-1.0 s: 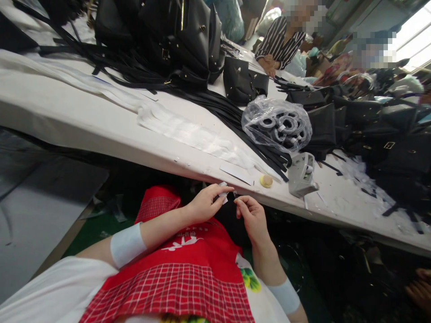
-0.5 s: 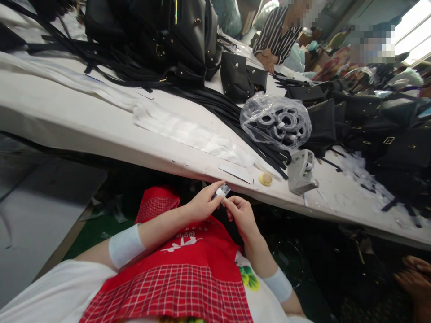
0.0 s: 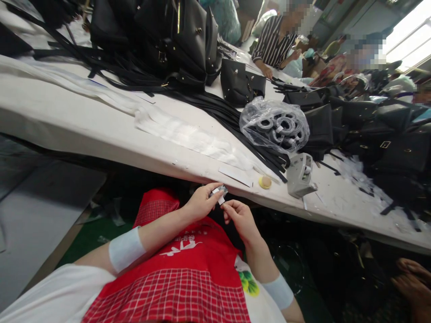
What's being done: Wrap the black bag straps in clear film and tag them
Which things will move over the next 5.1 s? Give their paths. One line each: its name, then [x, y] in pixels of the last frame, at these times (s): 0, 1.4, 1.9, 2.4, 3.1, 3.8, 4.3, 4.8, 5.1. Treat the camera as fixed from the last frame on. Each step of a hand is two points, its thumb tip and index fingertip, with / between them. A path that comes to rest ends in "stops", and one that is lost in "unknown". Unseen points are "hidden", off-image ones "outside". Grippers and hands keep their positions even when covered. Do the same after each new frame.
coiled black strap wrapped in film: [220, 192] [225, 187] [267, 129] [262, 125] hidden hidden hidden hidden hidden
small round yellow container: [265, 182] [265, 182] [265, 182] [265, 182] [265, 182] [267, 181] [278, 186] [283, 187] [283, 187]
left hand: [224, 192]/[225, 187] [219, 190]/[224, 181] [198, 162]/[197, 145] [192, 150]/[186, 139] [194, 150]/[189, 143] stops
right hand: [223, 204]/[221, 210] [223, 194]/[221, 198] [261, 135]/[265, 139] [260, 124]/[262, 123] [245, 142]/[243, 143] [270, 186]/[269, 184] [278, 188]/[278, 184] [242, 162]/[248, 154] [243, 164]/[241, 164]

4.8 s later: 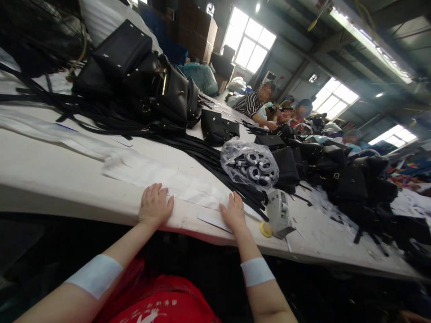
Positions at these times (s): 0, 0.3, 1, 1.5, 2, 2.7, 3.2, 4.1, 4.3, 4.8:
long translucent film sleeve: hidden [185, 194] [157, 233] [186, 282] [210, 266] [196, 254] [197, 263] [193, 263] [195, 272] [197, 259]
left hand: [171, 198]/[167, 190] [171, 198]/[168, 190] [144, 242]/[152, 236] [185, 280]/[195, 234] [186, 271]/[176, 273] [186, 244]/[180, 285] [193, 254]/[198, 240] [194, 259]/[196, 271] [196, 275]/[191, 282] [199, 284]/[194, 279]
right hand: [223, 205]/[229, 196] [224, 208]/[222, 208] unknown

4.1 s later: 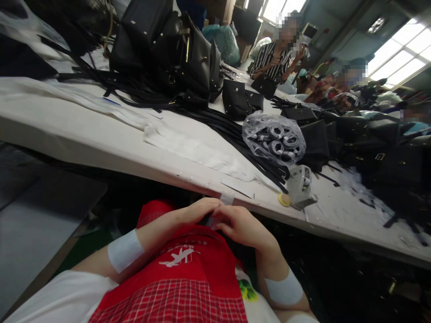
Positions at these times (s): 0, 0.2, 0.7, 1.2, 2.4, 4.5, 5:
long translucent film sleeve: [220, 208] [221, 215] [222, 207] [228, 200] [222, 201] [191, 171] [185, 164]
pair of long black bag straps: hidden hidden hidden hidden hidden [222, 118] [222, 98]
left hand: [220, 206]/[222, 215] [223, 216]/[218, 221] [224, 223]/[220, 221] [230, 212]/[224, 219] [228, 209]/[221, 219] [197, 173]/[194, 186] [200, 171]/[203, 175]
right hand: [221, 228]/[211, 225] [226, 221]/[220, 212] [226, 214]/[225, 215] [229, 206]/[232, 211] [228, 199]/[225, 195] [231, 121]/[231, 119] [205, 70]/[206, 73]

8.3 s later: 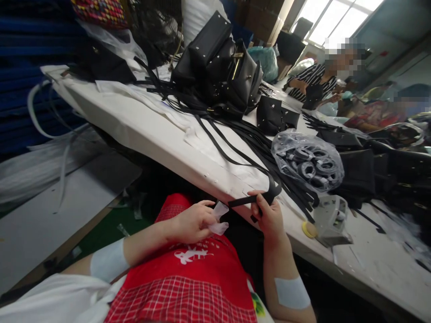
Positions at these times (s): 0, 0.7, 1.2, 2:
left hand: [216, 229]/[213, 237] [219, 220]/[214, 231] [226, 219]/[216, 226] [228, 227]/[222, 231]
right hand: [258, 194]/[248, 194] [236, 197]/[231, 196] [256, 194]/[239, 206] [250, 198]/[242, 201]

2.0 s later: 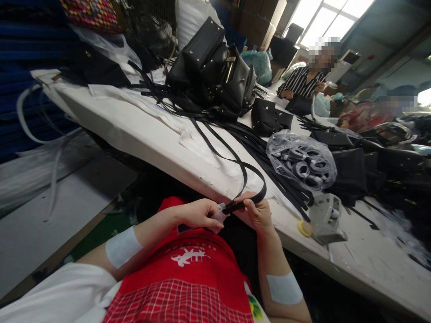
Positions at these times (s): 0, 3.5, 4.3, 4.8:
long translucent film sleeve: [219, 215] [200, 193] [223, 193] [216, 197]
pair of long black bag straps: [243, 167] [217, 156] [249, 166] [251, 170]
left hand: [223, 229]/[217, 233] [205, 188]/[210, 190] [223, 182]/[224, 195] [218, 188]/[216, 199]
right hand: [244, 199]/[237, 202] [209, 173]/[199, 173] [237, 173]/[229, 173] [247, 166]/[237, 169]

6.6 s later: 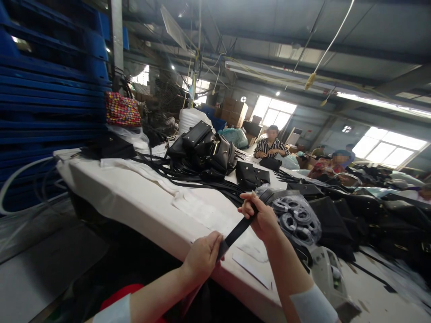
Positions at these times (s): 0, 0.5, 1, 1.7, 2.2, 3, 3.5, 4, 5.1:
long translucent film sleeve: [220, 253] [236, 228] [265, 213] [270, 242] [296, 246] [258, 241] [268, 229] [242, 202] [233, 230]
pair of long black bag straps: [236, 233] [255, 206] [285, 196] [304, 196] [332, 206] [260, 237] [268, 229] [242, 202] [233, 230]
left hand: [223, 235]/[222, 252] [238, 211]/[237, 227] [272, 198]/[266, 210] [303, 178]/[300, 193] [340, 178]/[335, 197] [312, 146]/[306, 168] [240, 304]/[240, 288] [227, 222]/[226, 222] [226, 253]/[221, 257]
right hand: [253, 193]/[242, 198] [269, 172]/[259, 178] [303, 164]/[288, 163] [322, 156]/[279, 171] outside/[381, 128] [240, 263]/[233, 252] [260, 233]/[246, 246] [301, 151]/[294, 154] [240, 254]/[233, 254]

